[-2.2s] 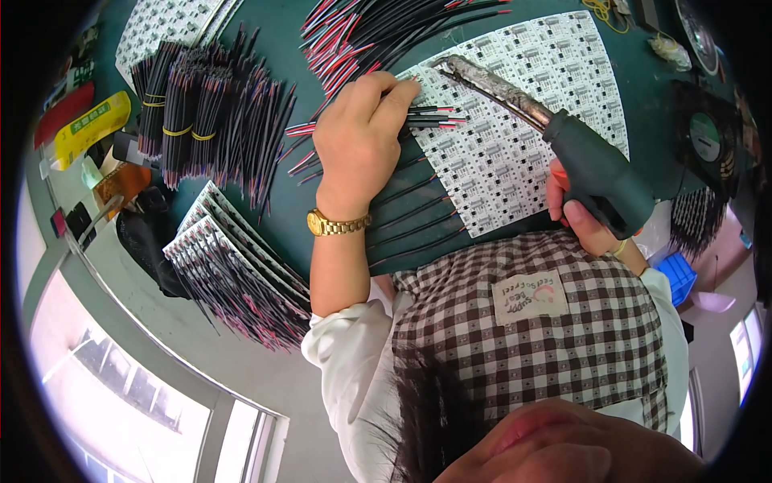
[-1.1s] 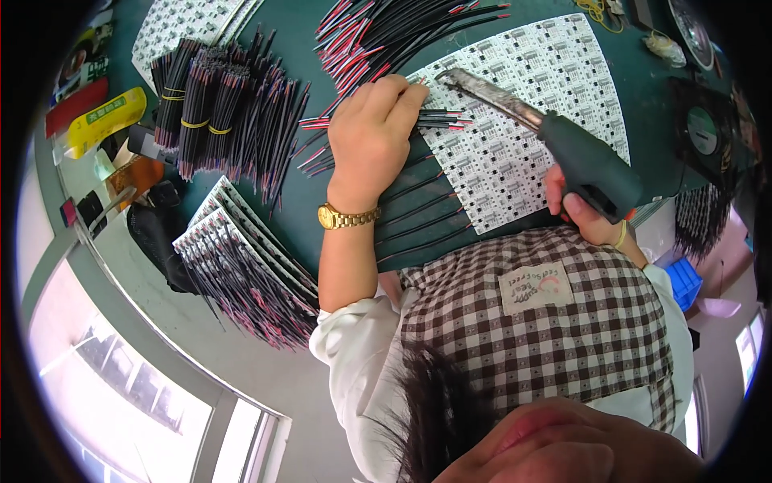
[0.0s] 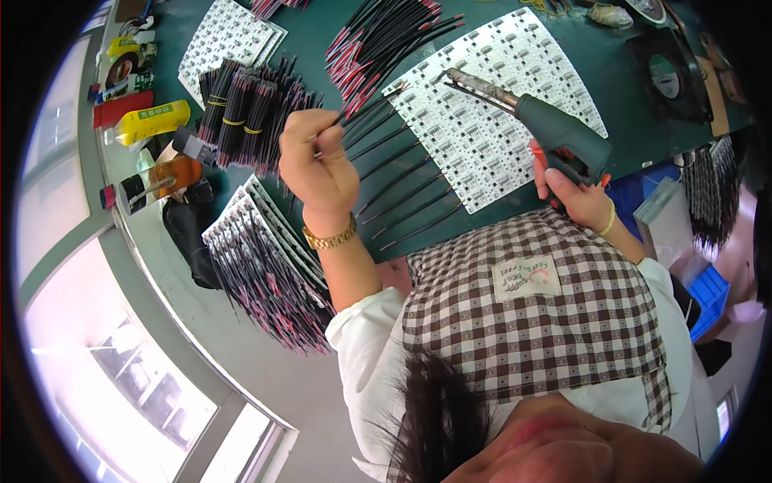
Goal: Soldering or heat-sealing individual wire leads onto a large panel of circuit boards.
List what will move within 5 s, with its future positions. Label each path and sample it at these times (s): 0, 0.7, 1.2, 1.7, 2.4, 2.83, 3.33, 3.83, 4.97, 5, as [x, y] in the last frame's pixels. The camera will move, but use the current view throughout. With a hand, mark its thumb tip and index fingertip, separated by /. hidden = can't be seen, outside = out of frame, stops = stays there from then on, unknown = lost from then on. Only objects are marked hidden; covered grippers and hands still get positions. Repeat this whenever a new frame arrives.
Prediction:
dark green soldering gun: [543, 121] [509, 118] [518, 108] [530, 114] [501, 125] [501, 128] [520, 118] [505, 129] [508, 134] [508, 135]
small bunch of black wire leads with red and white tips: [318, 140] [363, 133] [355, 127] [367, 122] [372, 121] [370, 125] [365, 129] [363, 124] [359, 129] [358, 130]
left hand: [342, 125]/[327, 115] [394, 116]/[390, 106] [383, 97]/[377, 103] [403, 101]/[393, 100] [405, 99]/[393, 99] [404, 102]/[392, 102] [401, 107]/[391, 106] [405, 105]/[393, 105] [398, 111]/[393, 102] [398, 111]/[393, 102]
right hand: [542, 173]/[531, 153] [512, 167]/[495, 141] [519, 157]/[505, 136] [523, 168]/[510, 149] [506, 168]/[505, 165] [504, 172]/[505, 170] [512, 172]/[504, 160] [508, 177]/[502, 156] [506, 183]/[502, 177] [506, 183]/[501, 178]

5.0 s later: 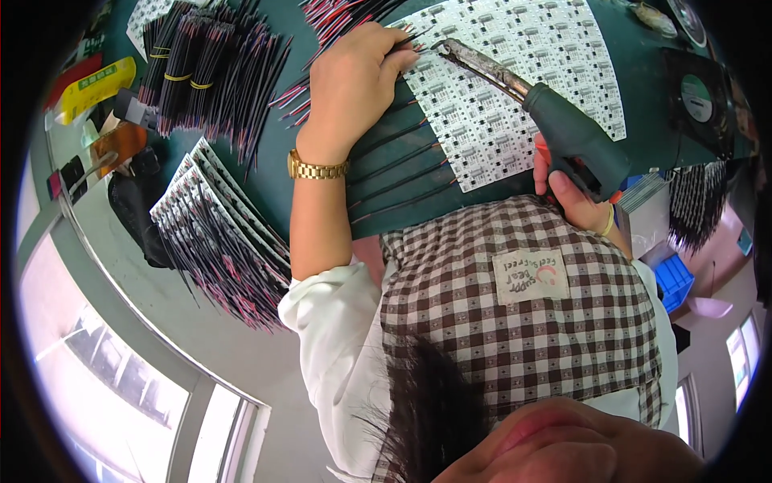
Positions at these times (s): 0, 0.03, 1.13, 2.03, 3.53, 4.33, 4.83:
dark green soldering gun: [552, 114] [552, 114] [567, 105] [588, 98] [557, 123] [573, 119] [577, 120]
small bunch of black wire leads with red and white tips: [345, 75] [344, 76] [365, 77] [373, 78] [390, 96] [385, 97] [393, 97]
left hand: [406, 54]/[400, 42] [406, 54]/[400, 42] [410, 64]/[423, 49] [404, 67]/[435, 42] [437, 75]/[421, 69] [438, 72]/[417, 70] [427, 77]/[446, 66]
right hand: [540, 173]/[534, 164] [540, 173]/[534, 164] [556, 168]/[546, 156] [581, 157]/[560, 116] [549, 184]/[539, 147] [564, 177]/[548, 142] [570, 179]/[554, 147]

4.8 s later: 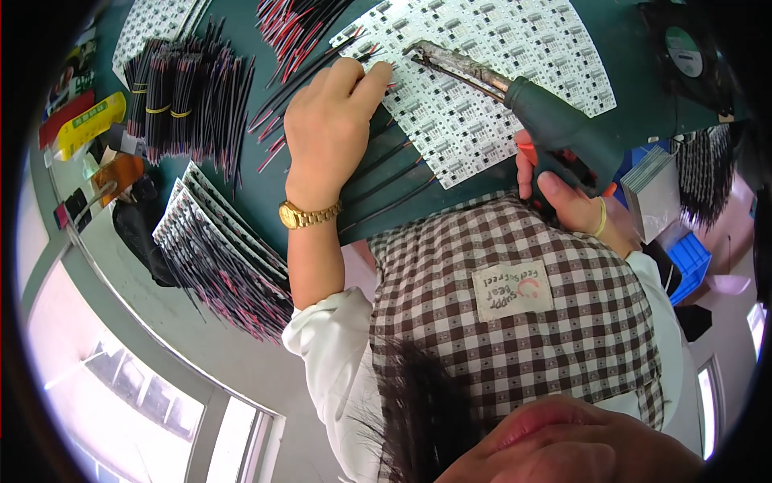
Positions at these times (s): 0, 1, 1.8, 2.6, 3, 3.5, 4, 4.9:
dark green soldering gun: [537, 106] [541, 115] [524, 132] [536, 122] [526, 121] [517, 122] [521, 109] [553, 166]
small bunch of black wire leads with red and white tips: [329, 116] [330, 120] [330, 123] [331, 126] [333, 128] [330, 125] [317, 122] [298, 174]
left hand: [363, 88]/[379, 73] [362, 91]/[385, 76] [369, 98]/[387, 88] [368, 101]/[391, 88] [364, 103]/[393, 83] [362, 101]/[388, 84] [351, 96]/[380, 76] [341, 149]/[319, 121]
right hand: [534, 176]/[514, 141] [534, 179]/[515, 150] [524, 201]/[509, 164] [525, 195]/[512, 174] [525, 194]/[510, 156] [518, 189]/[510, 171] [520, 178]/[507, 160] [534, 226]/[523, 186]

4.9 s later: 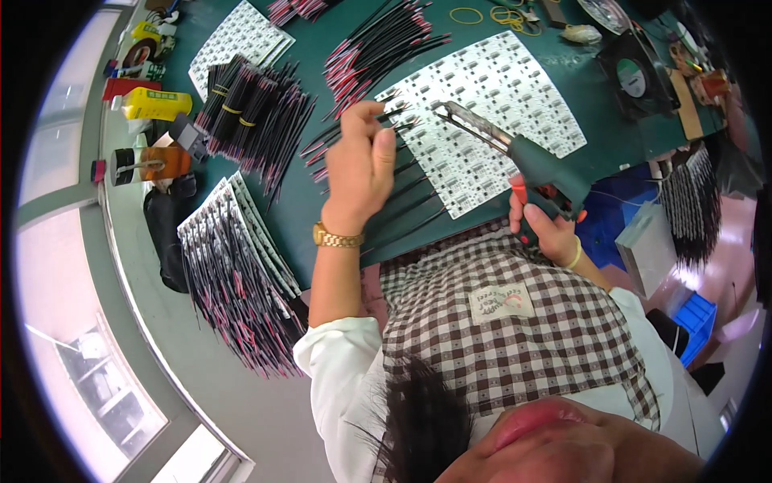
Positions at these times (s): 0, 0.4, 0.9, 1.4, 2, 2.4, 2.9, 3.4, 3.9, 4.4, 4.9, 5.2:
dark green soldering gun: [530, 158] [526, 163] [516, 166] [508, 168] [527, 172] [516, 173] [516, 173] [527, 178] [517, 177] [570, 152] [597, 168] [608, 167]
small bunch of black wire leads with red and white tips: [359, 141] [382, 155] [384, 158] [380, 159] [383, 156] [379, 152] [377, 153] [375, 149] [370, 150] [380, 149] stops
left hand: [391, 130]/[381, 110] [419, 136]/[415, 132] [421, 139]/[415, 137] [419, 139]/[413, 137] [423, 139]/[418, 134] [424, 139]/[418, 138] [422, 139]/[418, 139] [420, 140]/[417, 136] [421, 141]/[419, 137] [433, 132]/[430, 129] [411, 48]/[406, 42] [416, 54]/[402, 46]
right hand: [523, 207]/[511, 177] [523, 212]/[512, 187] [523, 214]/[507, 189] [512, 212]/[503, 206] [530, 217]/[513, 189] [524, 219]/[512, 196] [522, 218]/[514, 205] [529, 221]/[516, 195] [527, 224]/[517, 208] [575, 202]/[551, 173] [595, 210]/[573, 176] [604, 216]/[586, 182]

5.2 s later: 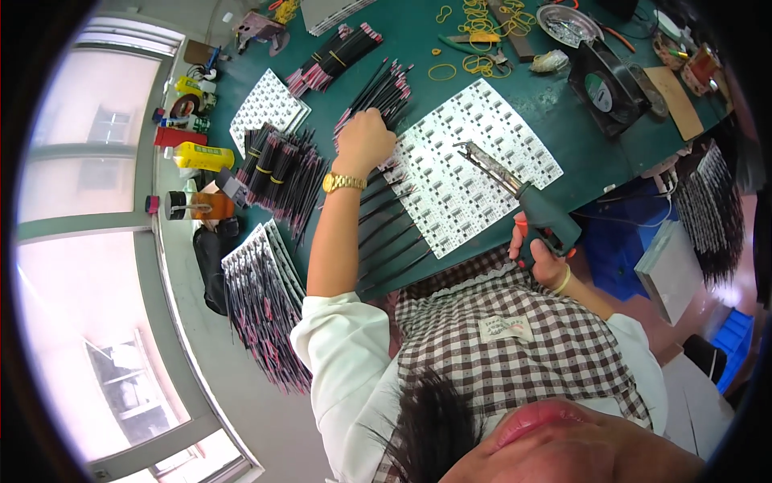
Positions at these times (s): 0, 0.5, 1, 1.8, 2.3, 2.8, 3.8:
dark green soldering gun: [534, 200] [515, 221] [518, 224] [486, 232] [486, 230] [476, 234] [480, 234]
thicker bunch of black wire leads with red and white tips: [368, 118] [264, 191] [281, 193] [374, 228] stops
left hand: [381, 132]/[373, 125] [264, 177]/[251, 177] [286, 179]/[282, 167] [398, 216]/[406, 202] [399, 215]/[407, 201] [398, 217]/[403, 206] [398, 215]/[406, 208]
right hand: [531, 244]/[515, 217] [509, 261]/[495, 233] [511, 259]/[498, 234] [485, 266]/[476, 245] [481, 261]/[478, 257] [471, 266]/[472, 253] [477, 267]/[475, 251]

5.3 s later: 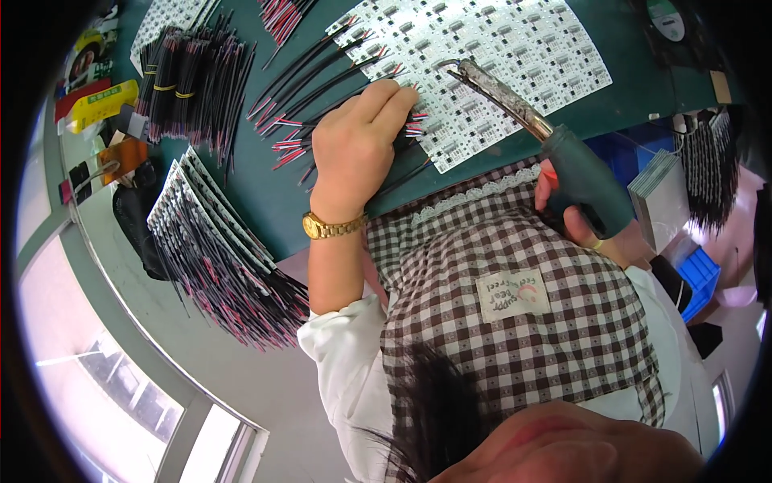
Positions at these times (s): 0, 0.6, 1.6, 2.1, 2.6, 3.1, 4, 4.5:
dark green soldering gun: [568, 156] [569, 159] [560, 174] [565, 170] [555, 176] stops
thicker bunch of black wire leads with red and white tips: [347, 135] [375, 159] [381, 153] [374, 141] [368, 145] [365, 147] [367, 149] [375, 148]
left hand: [384, 112]/[411, 95] [415, 139]/[412, 123] [426, 126]/[416, 112] [428, 113]/[414, 112] [420, 116]/[407, 115] [419, 123]/[402, 121] [404, 133]/[424, 117] [414, 129]/[432, 120]
right hand: [564, 222]/[538, 169] [566, 222]/[540, 171] [555, 224]/[542, 185] [559, 218]/[554, 210] [554, 222]/[550, 214] [550, 233]/[544, 210] [557, 236]/[542, 187] [557, 232]/[544, 193]

